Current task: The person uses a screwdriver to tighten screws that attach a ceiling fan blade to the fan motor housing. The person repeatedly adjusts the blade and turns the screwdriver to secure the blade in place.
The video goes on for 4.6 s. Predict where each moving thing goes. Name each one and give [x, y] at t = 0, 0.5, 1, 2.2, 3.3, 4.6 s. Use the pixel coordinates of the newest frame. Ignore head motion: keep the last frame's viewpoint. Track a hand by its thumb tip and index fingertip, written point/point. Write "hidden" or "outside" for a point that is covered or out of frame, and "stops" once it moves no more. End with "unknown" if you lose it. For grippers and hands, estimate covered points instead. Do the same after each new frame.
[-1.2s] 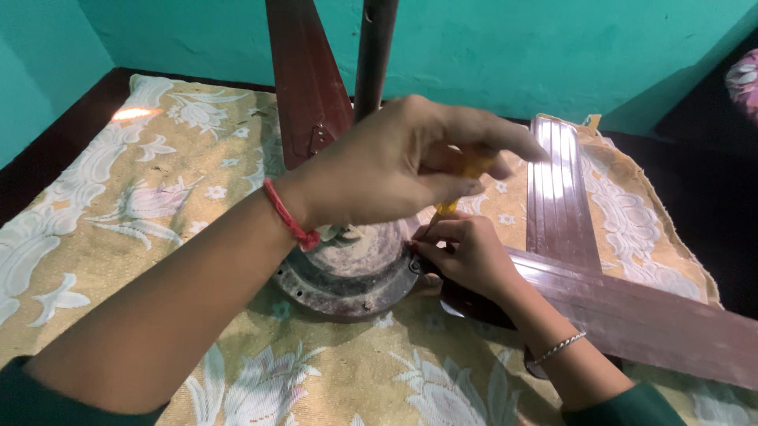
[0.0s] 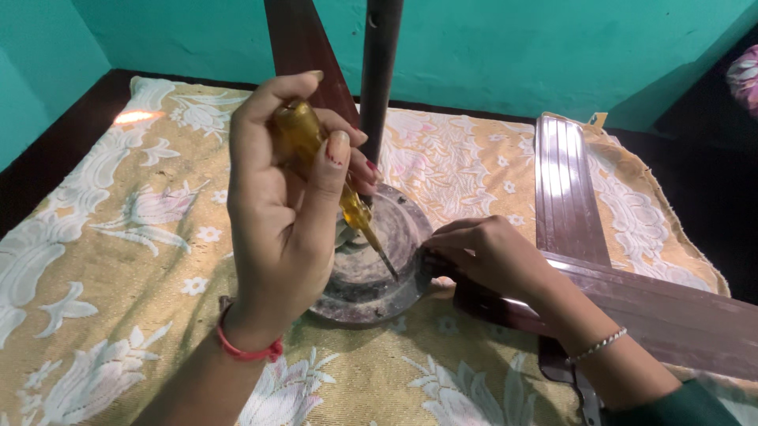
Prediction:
yellow-handled screwdriver: [343, 195] [287, 212] [295, 211] [313, 198] [426, 181] [447, 180]
brown ceiling fan blade: [622, 310] [599, 299] [598, 299] [603, 299] [632, 316] [631, 314]
left hand: [343, 148]/[318, 82] [251, 144]/[241, 121] [269, 137]/[263, 120] [345, 180]/[312, 125] [470, 177]/[428, 175] [482, 155]/[447, 125]
right hand: [444, 257]/[425, 244] [448, 254]/[427, 238] [445, 248]/[430, 242] [428, 244]/[449, 244] [460, 255]/[454, 235] [440, 249]/[435, 236]

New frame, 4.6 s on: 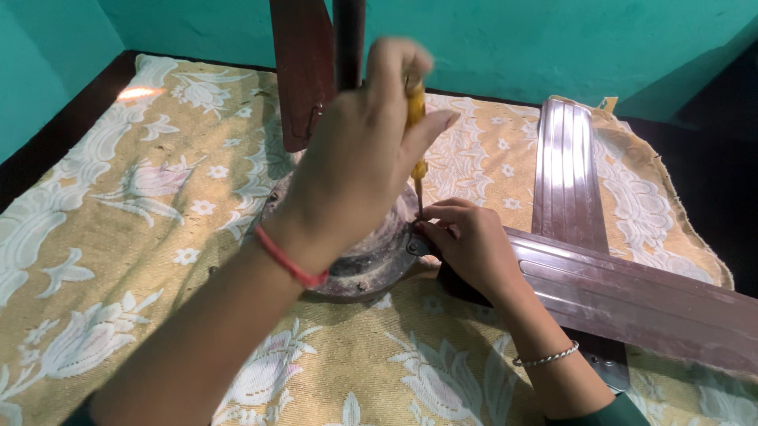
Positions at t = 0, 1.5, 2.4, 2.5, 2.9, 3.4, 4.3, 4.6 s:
yellow-handled screwdriver: [417, 148] [421, 154] [436, 169] [425, 155] [435, 178] [436, 183] [438, 193] [424, 168]
brown ceiling fan blade: [610, 296] [631, 294] [628, 291] stops
left hand: [452, 122]/[418, 91] [417, 151]/[399, 129] [437, 165]/[458, 127] [430, 165]/[440, 126] [455, 148]/[455, 140] [471, 149]/[470, 139] [462, 152]/[449, 150] [455, 137]/[452, 132]

